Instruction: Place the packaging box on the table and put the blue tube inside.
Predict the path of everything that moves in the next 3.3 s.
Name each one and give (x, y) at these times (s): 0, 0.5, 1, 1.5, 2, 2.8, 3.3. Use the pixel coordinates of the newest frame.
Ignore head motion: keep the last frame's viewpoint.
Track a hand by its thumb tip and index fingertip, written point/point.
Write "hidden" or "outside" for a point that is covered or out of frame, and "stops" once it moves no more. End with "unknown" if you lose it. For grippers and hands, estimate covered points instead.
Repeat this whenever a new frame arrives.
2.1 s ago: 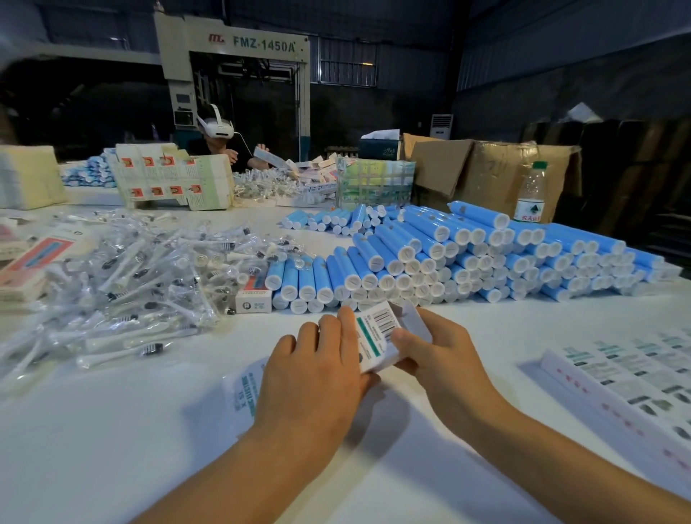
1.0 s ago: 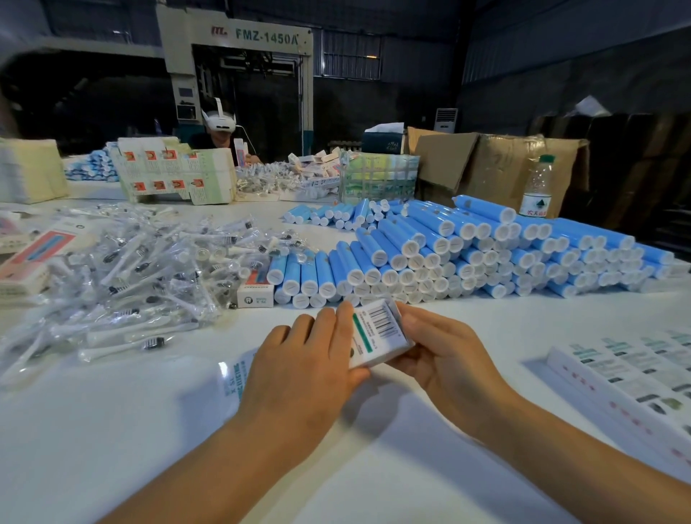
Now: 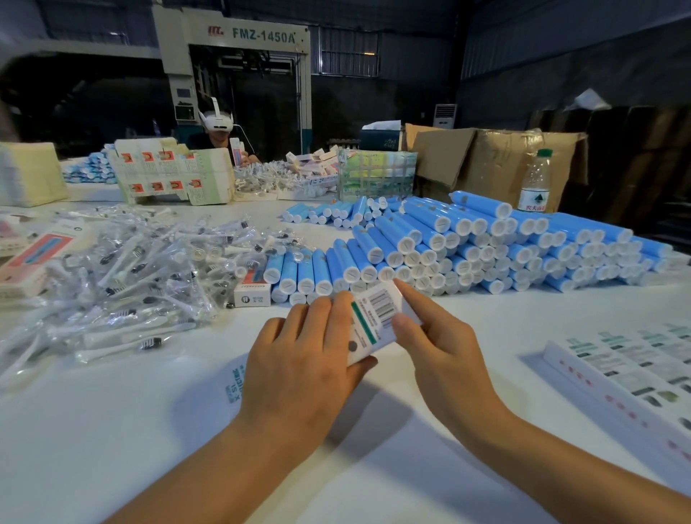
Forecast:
white packaging box with barcode: (322, 344) (325, 339) (311, 350) (306, 348) (309, 347) (298, 357) (323, 367)
left hand: (367, 351)/(329, 298) (367, 348)/(324, 294) (353, 358)/(324, 297) (349, 365)/(314, 303) (351, 362)/(317, 304) (346, 380)/(319, 313) (359, 388)/(339, 344)
right hand: (391, 308)/(385, 277) (392, 305)/(401, 313) (399, 320)/(405, 328) (391, 313)/(389, 313) (395, 321)/(394, 323) (382, 327)/(386, 338) (362, 373)/(345, 305)

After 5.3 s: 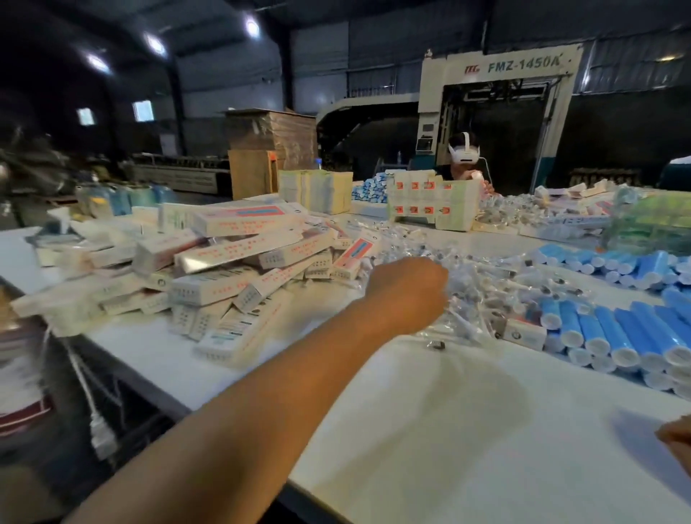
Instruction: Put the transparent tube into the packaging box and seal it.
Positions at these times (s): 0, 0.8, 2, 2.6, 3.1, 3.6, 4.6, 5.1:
white packaging box with barcode: (240, 251) hidden (619, 414) (614, 426) (618, 426) (643, 426) (616, 433) (617, 428)
brush head in transparent wrapper: (416, 341) (416, 341) (416, 341) (416, 341) (416, 341) (416, 341) (416, 341) (536, 338)

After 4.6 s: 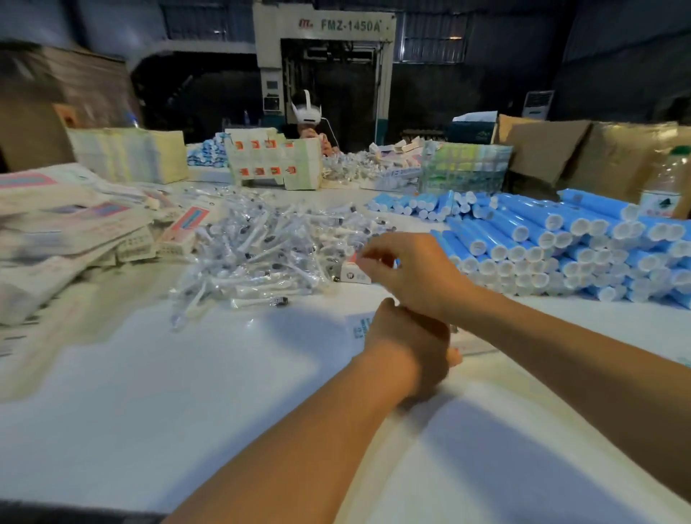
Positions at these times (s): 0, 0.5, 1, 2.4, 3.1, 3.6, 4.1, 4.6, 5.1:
white packaging box with barcode: (416, 333) (415, 329) (415, 326) (417, 320) (420, 313) (426, 328) (429, 317) stops
brush head in transparent wrapper: (261, 301) (357, 272) (480, 234) hidden hidden hidden hidden hidden hidden

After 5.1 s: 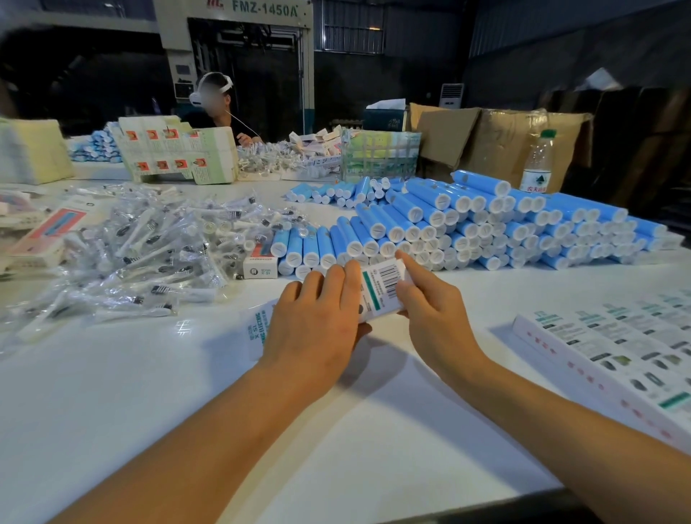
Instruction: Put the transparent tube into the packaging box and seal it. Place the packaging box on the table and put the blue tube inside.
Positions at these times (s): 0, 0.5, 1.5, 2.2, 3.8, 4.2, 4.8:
white packaging box with barcode: (329, 306) (323, 304) (312, 308) (358, 334) hidden hidden (586, 360)
white packaging box with barcode: hidden hidden hidden hidden outside outside (214, 247)
left hand: (358, 329)/(335, 266) (348, 327)/(327, 264) (364, 303)/(337, 240) (383, 354)/(367, 300) unknown
right hand: (398, 280)/(392, 247) (395, 292)/(378, 262) (389, 282)/(391, 287) (368, 343)/(356, 275) unknown

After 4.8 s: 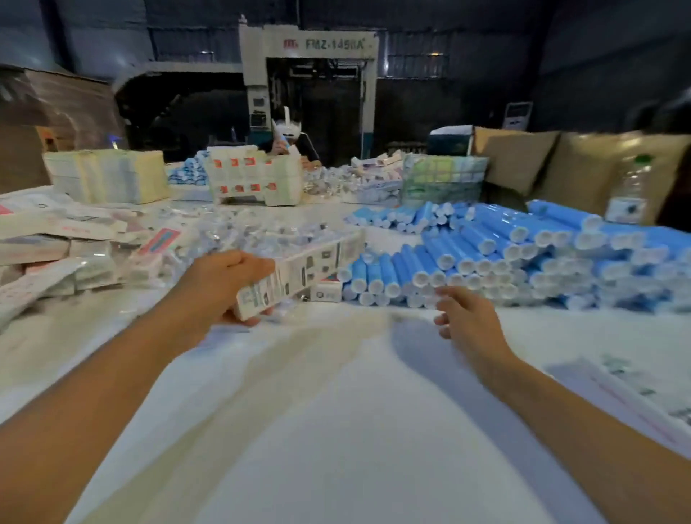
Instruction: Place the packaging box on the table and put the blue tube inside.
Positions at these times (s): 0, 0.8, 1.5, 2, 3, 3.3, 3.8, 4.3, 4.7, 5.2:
white packaging box with barcode: (300, 273) (392, 343) (395, 358) (394, 356) (382, 333) (384, 332) (384, 349) (381, 358) (387, 353) (378, 339)
blue tube with white cap: hidden (448, 255) (422, 256) (413, 260) (494, 285) hidden hidden hidden hidden hidden
brush head in transparent wrapper: hidden hidden hidden hidden hidden hidden hidden (326, 229) (368, 192) (475, 293)
left hand: (268, 263)/(268, 270) (419, 354)/(389, 322) (437, 363)/(417, 320) (431, 357)/(416, 318) (424, 334)/(393, 286) (426, 333)/(393, 286) (425, 344)/(403, 300) (423, 357)/(407, 321) (421, 355)/(402, 318) (420, 337)/(392, 287)
right hand: (439, 299)/(427, 297) (454, 295)/(449, 316) (423, 250)/(422, 255) (413, 260)/(412, 254) (497, 269)/(556, 247) (473, 279)/(457, 298) (475, 280)/(459, 272) (359, 251)/(345, 237) (379, 202)/(376, 212) (510, 285)/(515, 287)

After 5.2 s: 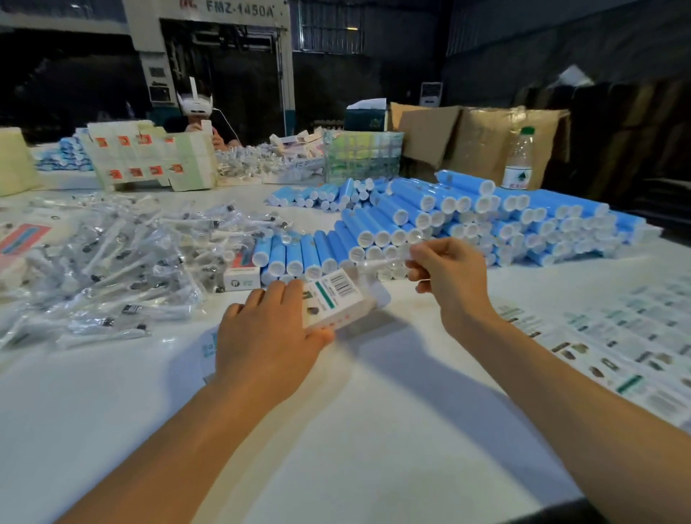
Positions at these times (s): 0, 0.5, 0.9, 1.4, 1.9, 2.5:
brush head in transparent wrapper: (383, 263) (367, 274) hidden hidden hidden hidden
left hand: (331, 314)/(300, 266) (342, 314)/(309, 265) (339, 314)/(304, 267) (337, 317)/(304, 266) (344, 316)/(313, 267) (345, 319)/(313, 263)
right hand: (414, 251)/(418, 253) (368, 267)/(368, 264) (396, 279)/(371, 236) (366, 292)/(346, 276) (355, 290)/(347, 291) (367, 287)/(347, 288)

